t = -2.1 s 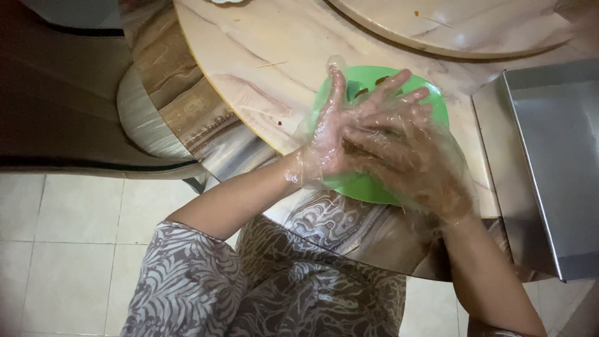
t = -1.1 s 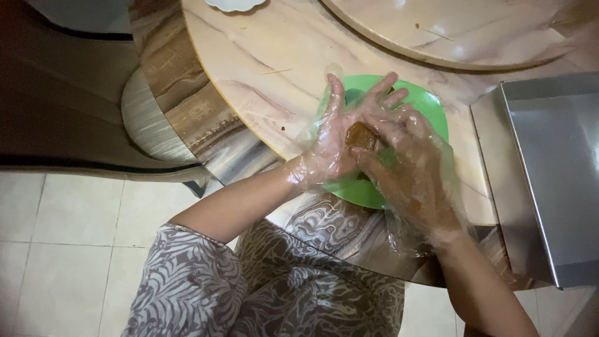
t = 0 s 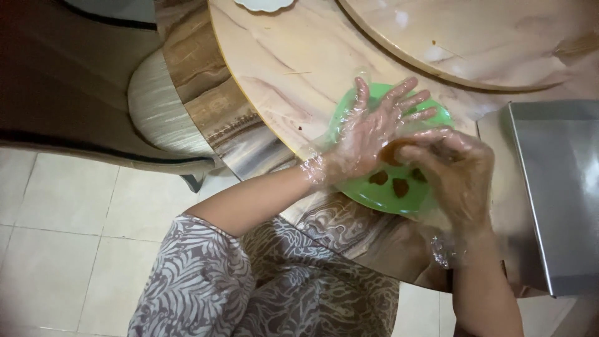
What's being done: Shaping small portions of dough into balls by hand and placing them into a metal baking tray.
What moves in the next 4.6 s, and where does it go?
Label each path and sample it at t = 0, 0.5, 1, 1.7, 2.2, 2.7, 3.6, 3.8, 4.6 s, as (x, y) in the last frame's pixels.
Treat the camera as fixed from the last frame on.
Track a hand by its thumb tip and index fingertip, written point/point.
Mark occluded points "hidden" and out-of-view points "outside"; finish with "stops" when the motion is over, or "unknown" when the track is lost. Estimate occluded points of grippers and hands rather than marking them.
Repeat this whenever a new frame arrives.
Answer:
brown dough piece: (396, 152) outside (546, 144) (524, 146) (516, 141) (505, 144) (526, 147) stops
brown dough piece: hidden (398, 148) (398, 148) (398, 148) (398, 148) (398, 148) (429, 136) (425, 133) (364, 131)
left hand: (358, 79)/(418, 79) (273, 59)/(331, 28) (302, 50)/(360, 23) (299, 44)/(367, 20) (296, 44)/(363, 19) (293, 43)/(358, 19) outside outside (365, 83)/(431, 99)
right hand: (403, 149)/(410, 141) outside (550, 137)/(552, 136) (544, 138)/(542, 138) (508, 149)/(510, 142) (517, 148)/(520, 147) (442, 159)/(437, 150) (419, 149)/(418, 146) (402, 156)/(390, 131)

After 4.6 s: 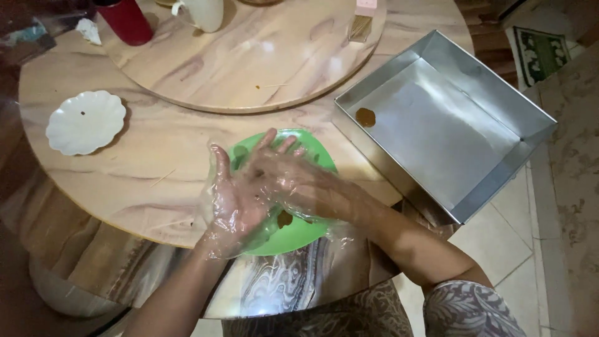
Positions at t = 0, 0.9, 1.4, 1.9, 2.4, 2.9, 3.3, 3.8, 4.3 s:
brown dough piece: (259, 174) hidden hidden hidden hidden (260, 195) (259, 194) (257, 192) (254, 191)
left hand: (210, 153)/(270, 131) (203, 150)/(260, 126) (206, 152)/(263, 135) (205, 157)/(258, 128) (216, 157)/(268, 135) (210, 155)/(270, 136) (201, 152)/(261, 132) (212, 154)/(268, 134) (200, 151)/(258, 127)
right hand: (266, 196)/(253, 177) (237, 211)/(226, 200) (249, 186)/(235, 183) (241, 207)/(231, 206) (242, 180)/(236, 179) (262, 190)/(251, 187) (254, 185)/(235, 186) (240, 193)/(236, 194) (247, 188)/(239, 188)

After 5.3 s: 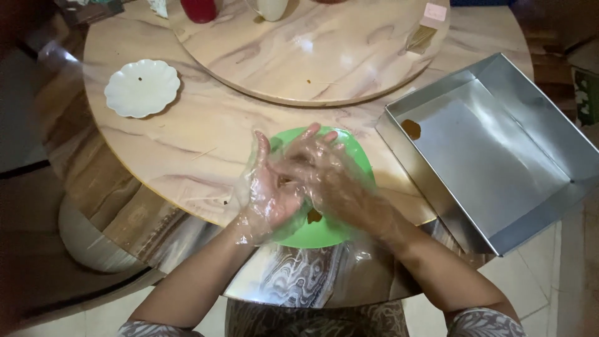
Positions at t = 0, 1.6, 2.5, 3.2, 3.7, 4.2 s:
left hand: (251, 131)/(318, 123) (258, 137)/(317, 124) (261, 135)/(321, 130) (257, 135)/(314, 124) (252, 134)/(323, 124) (268, 140)/(332, 136)
right hand: (288, 175)/(275, 172) (292, 187)/(293, 184) (315, 179)/(327, 165) (295, 179)/(284, 166) (288, 198)/(280, 172) (283, 197)/(274, 188)

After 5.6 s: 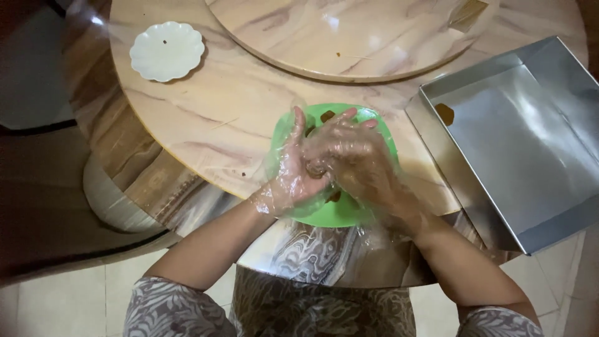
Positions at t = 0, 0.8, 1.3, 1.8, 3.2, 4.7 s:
brown dough piece: (316, 168) (320, 165) (302, 157) (300, 152) hidden (325, 172)
left hand: (291, 101)/(359, 109) (292, 106)/(348, 113) (266, 101)/(335, 93) (258, 103)/(331, 91) (284, 109)/(348, 103) (296, 126)/(339, 143)
right hand: (308, 152)/(303, 155) (316, 152)/(317, 151) (320, 152)/(290, 150) (317, 171)/(299, 162) (316, 161)/(315, 157) (311, 161)/(312, 146)

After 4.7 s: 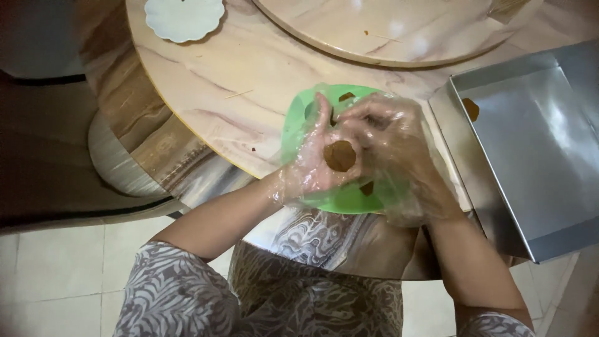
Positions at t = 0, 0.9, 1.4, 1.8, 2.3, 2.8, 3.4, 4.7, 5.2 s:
brown dough piece: (340, 155) (327, 152) (330, 150) (320, 140) (308, 127) (306, 120) (305, 130) (346, 150) (316, 122)
left hand: (316, 104)/(359, 126) (304, 87)/(368, 108) (316, 78)/(380, 85) (281, 73)/(357, 64) (270, 71)/(348, 56) (268, 66)/(345, 51) (266, 68)/(343, 52) (308, 88)/(375, 97) (276, 77)/(354, 64)
right hand: (330, 141)/(333, 125) (334, 162)/(328, 120) (340, 172)/(326, 137) (308, 148)/(303, 130) (323, 174)/(312, 127) (312, 163)/(304, 135) (320, 171)/(310, 137) (331, 142)/(329, 150) (333, 154)/(332, 137)

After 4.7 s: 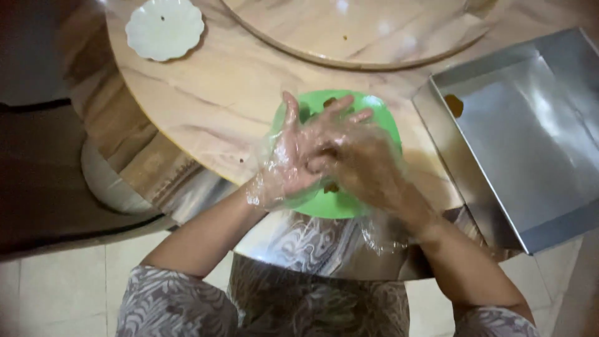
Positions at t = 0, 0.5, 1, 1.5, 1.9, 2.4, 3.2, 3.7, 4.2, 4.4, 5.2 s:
brown dough piece: (328, 154) (296, 128) (303, 132) (291, 126) (303, 140) (321, 138) (309, 143) (301, 147) (313, 155) (315, 158) (296, 144)
left hand: (285, 94)/(354, 97) (253, 85)/(330, 67) (254, 82)/(333, 69) (241, 78)/(323, 61) (271, 86)/(344, 79) (293, 92)/(348, 90) (250, 78)/(330, 65) (262, 88)/(339, 82) (279, 99)/(341, 108) (278, 96)/(350, 99) (267, 88)/(343, 82)
right hand: (310, 147)/(308, 155) (314, 159)/(313, 141) (293, 157)/(282, 141) (302, 164)/(283, 131) (298, 153)/(290, 124) (311, 141)/(317, 134) (281, 181)/(273, 129) (304, 152)/(293, 125) (311, 159)/(306, 150) (306, 154)/(299, 144) (323, 123)/(335, 135)

